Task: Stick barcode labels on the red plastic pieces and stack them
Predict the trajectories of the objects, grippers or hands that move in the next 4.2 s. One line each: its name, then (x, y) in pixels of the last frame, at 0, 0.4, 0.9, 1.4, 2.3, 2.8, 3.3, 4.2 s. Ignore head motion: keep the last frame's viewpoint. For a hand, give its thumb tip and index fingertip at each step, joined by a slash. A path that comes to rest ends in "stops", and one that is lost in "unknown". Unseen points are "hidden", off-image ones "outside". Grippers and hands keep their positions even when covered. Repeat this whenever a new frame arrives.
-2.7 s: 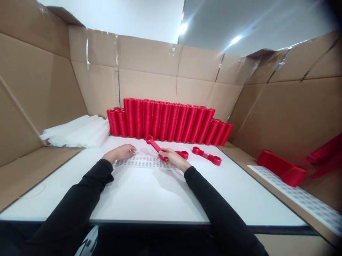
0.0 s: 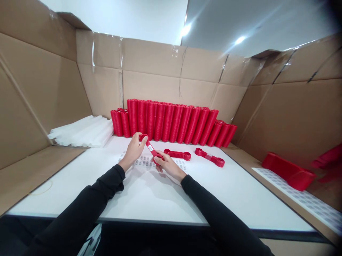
bunch of red plastic ring-ended pieces: (152, 150) (153, 152) (157, 150) (153, 160) (153, 159) (154, 159) (153, 156) (152, 164)
left hand: (146, 137)/(144, 136) (148, 138)/(150, 136) (143, 146)/(145, 145) (136, 154)/(137, 156) (154, 149)/(152, 153) (154, 149)/(153, 151) (147, 141)/(148, 139) (135, 153)/(136, 153)
right hand: (154, 157)/(151, 154) (158, 163)/(155, 162) (166, 157)/(162, 157) (163, 163)/(161, 164) (163, 162)/(161, 162) (163, 161)/(160, 162) (162, 162)/(159, 162) (165, 164)/(161, 164)

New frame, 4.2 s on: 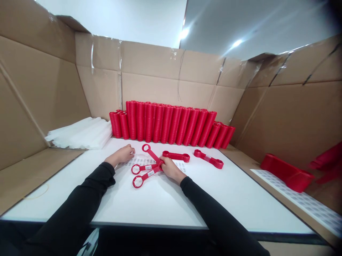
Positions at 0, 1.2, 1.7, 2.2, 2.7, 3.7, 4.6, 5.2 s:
left hand: (133, 155)/(135, 155) (152, 152)/(151, 155) (148, 145)/(146, 140) (140, 152)/(139, 154) (130, 153)/(132, 154) (152, 152)/(150, 155) (142, 144)/(143, 144) (126, 147)/(129, 148)

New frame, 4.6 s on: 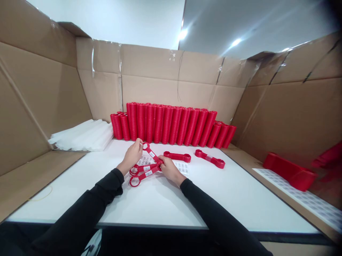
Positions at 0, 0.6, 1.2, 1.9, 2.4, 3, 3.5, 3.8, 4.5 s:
left hand: (143, 145)/(144, 145) (127, 148)/(130, 149) (130, 153)/(135, 151) (134, 143)/(131, 145) (152, 151)/(150, 155) (153, 153)/(151, 154) (147, 145)/(144, 140) (142, 145)/(143, 142) (143, 145)/(141, 150)

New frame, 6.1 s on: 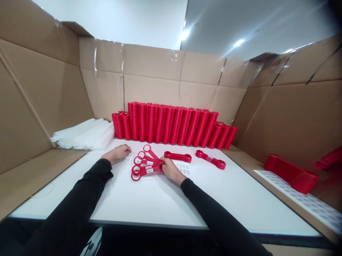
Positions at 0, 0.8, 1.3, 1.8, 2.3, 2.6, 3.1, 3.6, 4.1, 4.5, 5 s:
bunch of red plastic ring-ended pieces: (150, 165) (151, 164) (153, 159) (157, 158) (156, 158) (156, 158) (156, 159) (154, 159) (167, 177) (198, 184) (178, 176)
white barcode label sheet: (154, 164) (154, 164) (154, 164) (154, 164) (154, 164) (154, 164) (154, 164) (154, 164) (154, 164) (161, 160) (149, 163)
right hand: (164, 166)/(159, 167) (164, 167)/(159, 167) (166, 161)/(162, 159) (167, 159)/(164, 157) (167, 159)/(163, 155) (167, 159)/(163, 155) (167, 160)/(162, 156) (167, 160)/(163, 157) (183, 171)/(176, 169) (211, 184)/(205, 181) (192, 175)/(179, 169)

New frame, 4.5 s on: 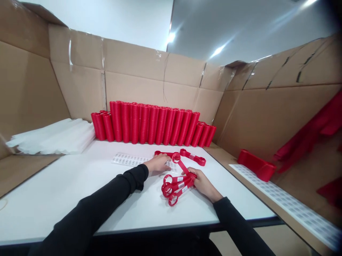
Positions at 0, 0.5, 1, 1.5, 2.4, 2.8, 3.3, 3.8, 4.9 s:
bunch of red plastic ring-ended pieces: (180, 183) (161, 177) (148, 175) (148, 177) (151, 179) (155, 178) (160, 174) (162, 171) (171, 163)
white barcode label sheet: (144, 161) (131, 165) (115, 170) (94, 177) (116, 170) (119, 171) (129, 167) (131, 165) (137, 162)
right hand: (191, 182)/(186, 180) (174, 175)/(162, 169) (160, 174)/(150, 168) (159, 174)/(148, 169) (163, 173)/(152, 168) (168, 174)/(154, 167) (172, 170)/(159, 166) (175, 169)/(163, 164) (183, 163)/(171, 156)

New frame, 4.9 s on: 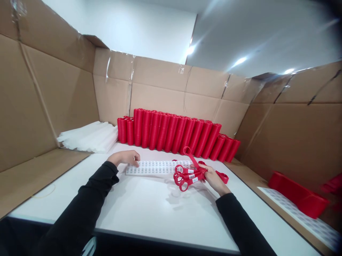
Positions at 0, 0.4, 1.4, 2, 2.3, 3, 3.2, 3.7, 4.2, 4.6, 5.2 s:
bunch of red plastic ring-ended pieces: (190, 174) (191, 174) (173, 184) (171, 183) (171, 183) (166, 180) (166, 180) (166, 181) (166, 181) (166, 181) (170, 177)
white barcode label sheet: (159, 168) (160, 166) (117, 172) (115, 172) (114, 171) (121, 168) stops
left hand: (137, 166)/(137, 165) (132, 163)/(131, 164) (157, 165)/(156, 165) (156, 167)/(156, 167) (157, 167)/(156, 167) (174, 164)/(171, 167) (173, 162)/(171, 166) (174, 162)/(171, 166) (172, 162)/(170, 166) (173, 163)/(170, 166) (168, 160)/(166, 162)
right hand: (204, 176)/(191, 167) (204, 176)/(191, 166) (189, 184)/(180, 183) (187, 184)/(180, 183) (186, 184)/(180, 183) (183, 181)/(176, 178) (183, 181)/(176, 177) (184, 182)/(176, 178) (183, 182)/(175, 178) (184, 182)/(177, 179) (188, 179)/(179, 172)

